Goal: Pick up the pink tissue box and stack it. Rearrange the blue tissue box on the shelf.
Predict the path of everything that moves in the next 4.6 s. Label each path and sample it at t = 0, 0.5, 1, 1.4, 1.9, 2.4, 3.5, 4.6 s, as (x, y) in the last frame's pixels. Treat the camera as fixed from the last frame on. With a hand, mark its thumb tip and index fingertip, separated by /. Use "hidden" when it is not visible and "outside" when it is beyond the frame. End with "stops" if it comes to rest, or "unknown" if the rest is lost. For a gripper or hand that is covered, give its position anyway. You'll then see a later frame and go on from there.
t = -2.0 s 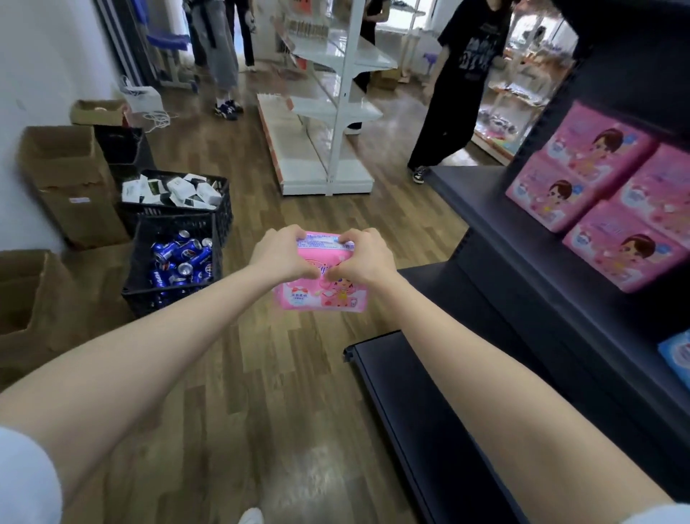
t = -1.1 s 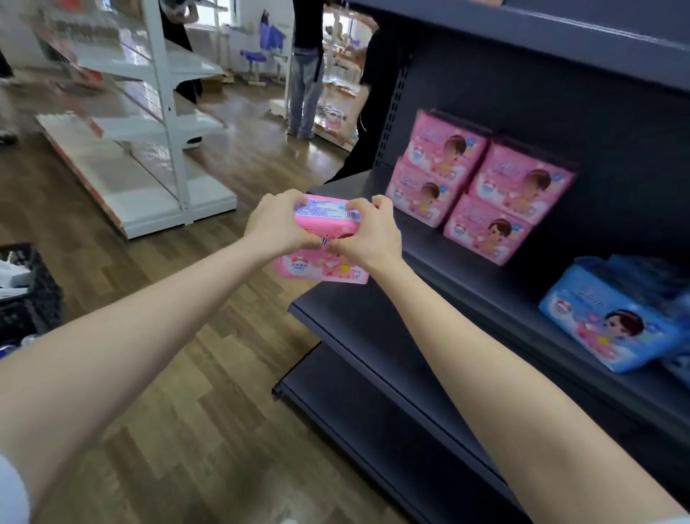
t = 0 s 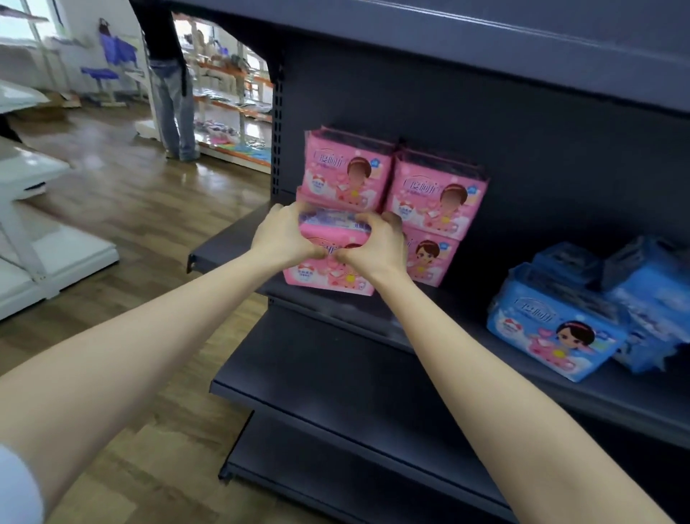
pink tissue pack: (330, 253) (310, 246) (311, 241) (312, 238) (310, 237) (313, 237) (312, 238) hidden
left hand: (329, 254)/(317, 207) (303, 248)/(303, 211) (304, 241)/(307, 203) (307, 242)/(294, 192) (307, 244)/(308, 191) (309, 245)/(308, 192) (438, 331)/(459, 299) outside
right hand: (330, 253)/(353, 215) (315, 246)/(339, 217) (324, 244)/(343, 215) (326, 244)/(345, 214) (327, 244)/(349, 213) (327, 246)/(350, 215) (463, 337)/(494, 312) outside

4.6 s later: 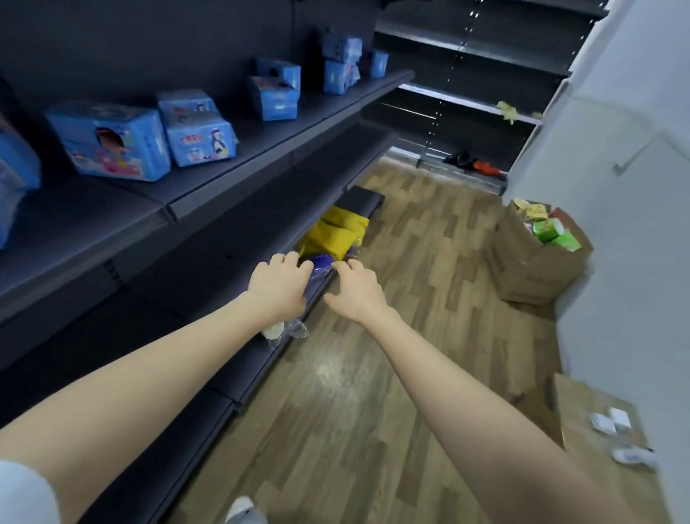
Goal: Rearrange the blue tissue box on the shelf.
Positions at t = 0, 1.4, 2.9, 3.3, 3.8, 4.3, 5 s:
left hand: (309, 289)/(306, 264) (368, 197)/(374, 183) (407, 141)/(410, 130) (406, 118)/(408, 109) (414, 105)/(417, 96) (425, 101)/(427, 93) (416, 93)/(413, 84)
right hand: (324, 294)/(333, 263) (379, 198)/(391, 187) (417, 141)/(423, 134) (417, 120)/(422, 114) (424, 106)/(429, 100) (433, 101)/(436, 96) (422, 92)/(421, 85)

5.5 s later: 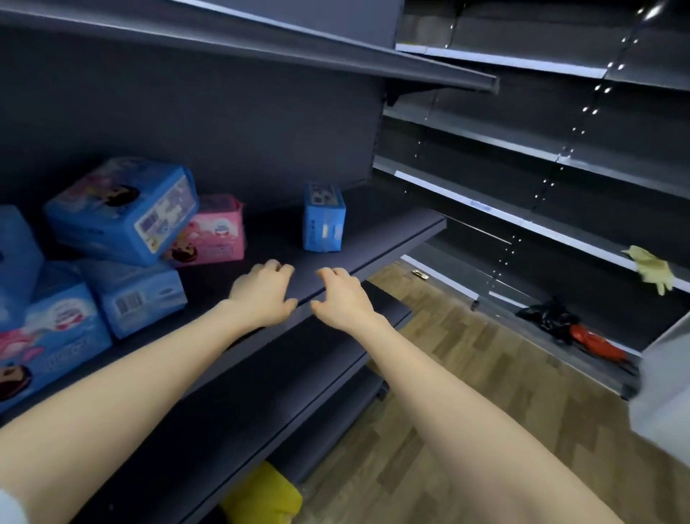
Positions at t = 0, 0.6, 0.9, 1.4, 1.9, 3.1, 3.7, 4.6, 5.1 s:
blue tissue pack: (124, 208) (124, 208) (124, 208) (139, 202) (124, 208) (376, 170) (385, 212) (378, 214) (378, 214)
left hand: (297, 297)/(291, 264) (246, 255)/(240, 233) (238, 250)/(227, 225) (189, 212)/(156, 173) (143, 233)/(59, 208) (371, 193)/(359, 154) (376, 231)/(372, 199) (340, 185)/(332, 154) (209, 227)/(183, 190)
right hand: (313, 298)/(318, 267) (245, 250)/(246, 231) (237, 237)/(230, 218) (196, 207)/(180, 161) (167, 212)/(156, 161) (385, 193)/(405, 171) (398, 223)/(408, 207) (343, 196)/(341, 192) (239, 228)/(234, 200)

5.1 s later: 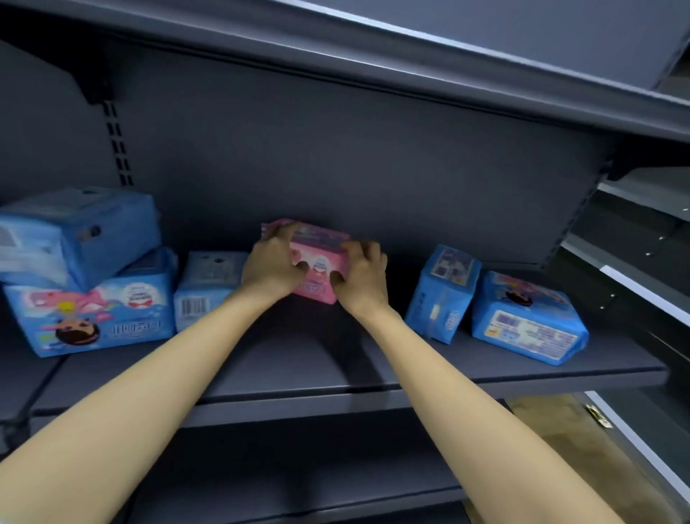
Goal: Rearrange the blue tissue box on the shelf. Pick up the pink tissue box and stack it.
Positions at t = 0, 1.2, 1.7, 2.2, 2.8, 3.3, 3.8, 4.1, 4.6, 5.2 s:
pink tissue pack: (310, 260) (324, 244) (353, 251) (350, 259) (339, 252) (334, 257) (325, 254) (301, 262) (206, 331) outside
left hand: (302, 261)/(296, 218) (349, 243)/(366, 192) (335, 256)/(292, 207) (338, 269)/(303, 212) (315, 332)/(331, 258) (311, 290)/(321, 232) (318, 279)/(285, 231) (286, 285)/(258, 226) (150, 394)/(124, 296) unknown
right hand: (332, 272)/(342, 241) (309, 266)/(355, 239) (336, 274)/(335, 266) (348, 291)/(325, 276) (335, 255)/(372, 254) (370, 241)/(354, 264) (335, 273)/(369, 234) (314, 278)/(345, 236) (185, 366)/(254, 276) unknown

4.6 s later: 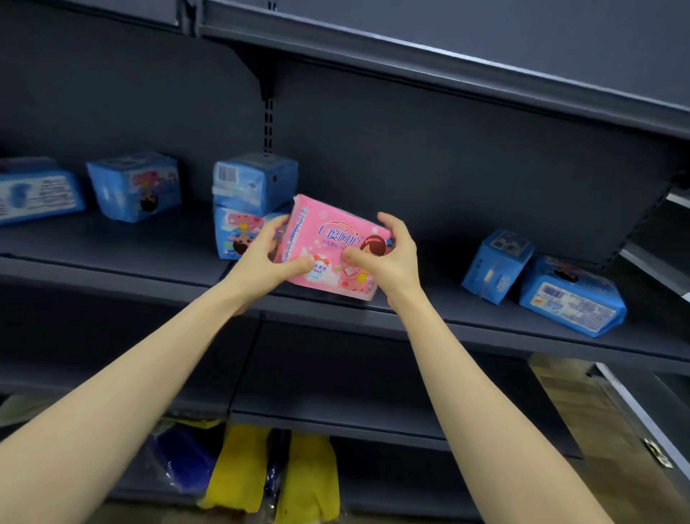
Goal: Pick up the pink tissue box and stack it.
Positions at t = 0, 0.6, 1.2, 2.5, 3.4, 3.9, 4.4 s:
pink tissue pack: (334, 247) outside outside outside outside outside outside
left hand: (318, 263)/(294, 217) outside outside outside unknown
right hand: (333, 255)/(370, 215) outside/(22, 327) outside outside outside outside outside

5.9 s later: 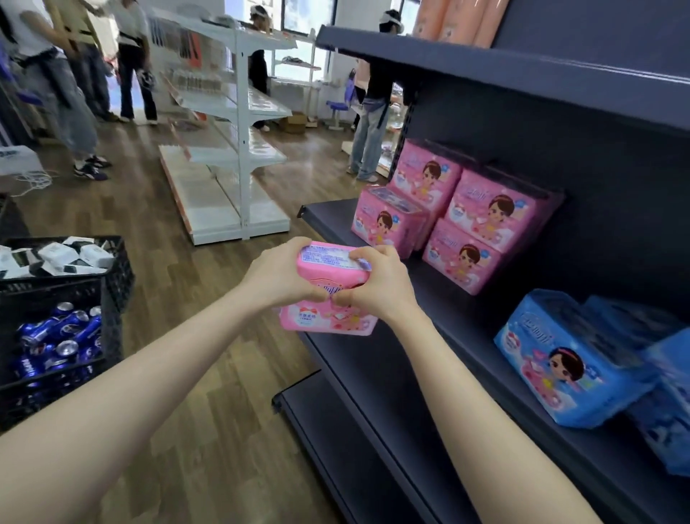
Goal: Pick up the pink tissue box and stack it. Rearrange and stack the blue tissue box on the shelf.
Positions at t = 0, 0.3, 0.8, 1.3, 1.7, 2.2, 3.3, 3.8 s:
pink tissue pack: (329, 288) (388, 261) (446, 278) (446, 283) (450, 282) (450, 282) (443, 273) (443, 273)
blue tissue pack: (674, 362) (674, 362) (674, 362) (674, 362) (674, 362) (674, 362) outside outside
left hand: (328, 294)/(312, 239) (391, 256)/(382, 203) (442, 258)/(452, 217) (428, 257)/(447, 228) (430, 246)/(447, 233) (432, 247)/(451, 231) (573, 369)/(597, 294) unknown
right hand: (331, 298)/(349, 252) (391, 260)/(413, 221) (443, 267)/(474, 239) (441, 264)/(469, 246) (440, 259)/(470, 241) (440, 260)/(469, 242) outside outside

